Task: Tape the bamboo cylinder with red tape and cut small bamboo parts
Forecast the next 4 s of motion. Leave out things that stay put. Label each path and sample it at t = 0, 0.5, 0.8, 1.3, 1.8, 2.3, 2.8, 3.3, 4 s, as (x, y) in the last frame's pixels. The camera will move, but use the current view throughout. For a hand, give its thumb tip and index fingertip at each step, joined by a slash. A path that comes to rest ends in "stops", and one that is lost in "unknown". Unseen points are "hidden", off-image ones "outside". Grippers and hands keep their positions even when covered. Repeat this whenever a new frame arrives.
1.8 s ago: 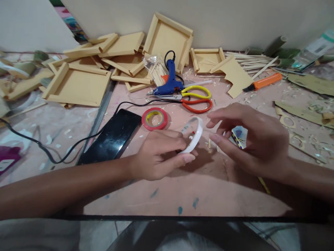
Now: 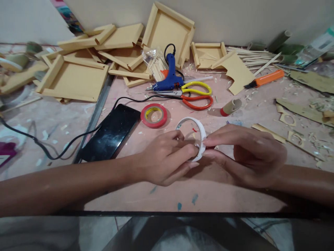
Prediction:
white tape roll: (191, 139) (190, 139) (188, 136) (161, 110) (155, 111) (159, 115) (160, 114) (162, 112) (165, 110)
strip of white tape: hidden hidden hidden (201, 144) (202, 147) (202, 156) (202, 150) (202, 147) (202, 144)
left hand: (198, 165)/(194, 165) (199, 163)/(195, 165) (199, 159)/(193, 159) (187, 141)/(191, 135) (190, 138)/(191, 137) (188, 147)/(192, 138) (191, 145)/(190, 133) (190, 138)/(191, 130) (190, 134)/(191, 128)
right hand: (206, 153)/(202, 147) (206, 154)/(209, 158) (209, 151)/(210, 157) unknown

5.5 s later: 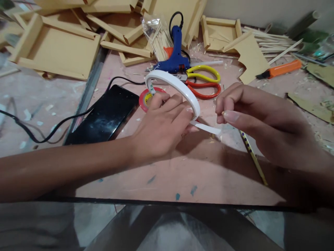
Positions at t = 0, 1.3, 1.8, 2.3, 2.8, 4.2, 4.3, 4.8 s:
white tape roll: (173, 96) (186, 111) (186, 111) (186, 111) (185, 109) (174, 91) (174, 91) (180, 99)
strip of white tape: (207, 128) hidden hidden hidden hidden (200, 126) stops
small bamboo piece: (223, 114) hidden hidden hidden hidden hidden hidden (197, 127)
left hand: (198, 126)/(191, 120) (194, 127)/(196, 123) (193, 127)/(196, 125) (194, 127)/(197, 124) (191, 126)/(195, 125) (188, 117)/(189, 116) (187, 117)/(188, 115) (189, 124)/(190, 125)
right hand: (222, 113)/(224, 121) (202, 137)/(207, 138) (202, 138)/(206, 138) (202, 140)/(208, 137) (199, 139)/(213, 134) (209, 151)/(206, 139) (215, 155)/(216, 151) (202, 130)/(205, 130)

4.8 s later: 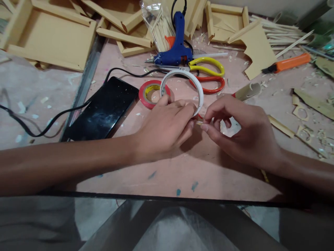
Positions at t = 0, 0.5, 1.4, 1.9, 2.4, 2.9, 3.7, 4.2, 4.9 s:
white tape roll: (182, 93) (184, 97) (181, 91) (182, 93) (177, 101) (177, 107) (175, 102) (159, 79) (112, 6)
scissors with red and yellow handles: (191, 72) (191, 72) (191, 72) (191, 72) (191, 72) (191, 72) (191, 72) (194, 62) (234, 101)
strip of white tape: (200, 123) (202, 125) (206, 129) (195, 124) (204, 121) (217, 121) (217, 116) (213, 89) (202, 6)
small bamboo piece: (200, 123) (200, 125) (201, 125) (199, 126) (208, 121) (203, 121) (213, 116) hidden hidden
left hand: (191, 119)/(191, 120) (194, 123)/(193, 125) (195, 122)/(193, 124) (194, 126)/(193, 127) (198, 121)/(193, 121) (192, 122)/(196, 119) (184, 115)/(189, 110) unknown
right hand: (205, 126)/(208, 126) (204, 127)/(204, 128) (204, 122)/(206, 126) (206, 131)/(207, 134) (214, 123)/(217, 127) (208, 120)/(211, 129) (223, 96)/(225, 109) (201, 79)/(206, 70) (229, 127)/(226, 128)

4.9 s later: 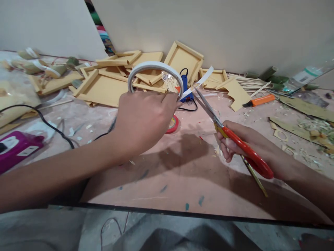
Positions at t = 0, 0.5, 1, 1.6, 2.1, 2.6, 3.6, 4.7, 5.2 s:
white tape roll: (156, 84) (161, 87) (163, 90) (163, 89) (171, 99) (196, 100) (216, 109) stops
scissors with red and yellow handles: (220, 127) (213, 124) (209, 123) (210, 125) (221, 123) (254, 145) (233, 155) (251, 144) (246, 162)
strip of white tape: (198, 84) (204, 93) (205, 97) (207, 101) (210, 100) (243, 112) (214, 117) (221, 170) (227, 149)
small bamboo piece: hidden hidden hidden hidden hidden hidden hidden (223, 157) (228, 137)
left hand: (170, 103)/(164, 108) (170, 106)/(168, 112) (172, 109)/(172, 116) (173, 111)/(171, 115) (189, 118)/(177, 123) (204, 114)/(196, 112) (220, 123)/(212, 122) (224, 168)/(218, 167) (235, 144)/(226, 147)
right hand: (219, 142)/(220, 145) (210, 135)/(211, 143) (206, 135)/(210, 141) (206, 136)/(213, 144) (211, 135)/(226, 142) (243, 160)/(250, 156) (237, 163)/(242, 156) (219, 164)/(234, 154) (242, 188)/(232, 173)

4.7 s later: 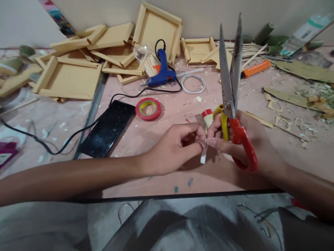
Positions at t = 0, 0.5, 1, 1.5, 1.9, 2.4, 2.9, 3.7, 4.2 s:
scissors with red and yellow handles: (232, 117) (225, 139) (223, 141) stops
strip of white tape: (204, 151) (201, 127) (201, 131) (200, 131) (199, 132) (200, 131) (191, 130) (191, 128) (193, 120)
small bamboo piece: (206, 137) (201, 112) (203, 118) (202, 118) (200, 118) (202, 117) (199, 115) (198, 116) (196, 115)
left hand: (208, 148)/(201, 148) (210, 120)/(198, 125) (223, 131)/(199, 128) (222, 128)/(196, 128) (218, 125)/(195, 128) (213, 126)/(197, 128) (213, 124)/(195, 127) (205, 125)/(192, 128) (206, 119)/(191, 126)
right hand: (199, 145)/(217, 132) (219, 167)/(214, 152) (213, 170)/(221, 160) (214, 168)/(218, 159) (212, 168)/(221, 159) (213, 165)/(222, 159) (213, 164)/(225, 158) stops

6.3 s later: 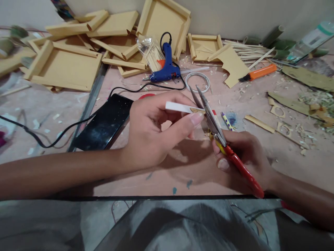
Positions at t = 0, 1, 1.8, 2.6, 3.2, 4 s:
scissors with red and yellow handles: (223, 143) (221, 144) (258, 120) (236, 124) (248, 119) (225, 149)
strip of white tape: (184, 108) (193, 98) (206, 134) (203, 133) stops
small bamboo piece: (196, 110) (197, 111) (207, 140) (206, 131) (205, 123) (207, 124)
left hand: (214, 121)/(201, 126) (199, 115)/(193, 128) (214, 147)/(206, 150) (204, 156)/(199, 158) (206, 132)/(198, 142) (208, 133)/(197, 142)
right hand: (211, 163)/(228, 160) (211, 167)/(218, 161) (207, 150)/(224, 137) (202, 151)/(214, 140) (236, 137)/(223, 135) (214, 179)/(217, 163)

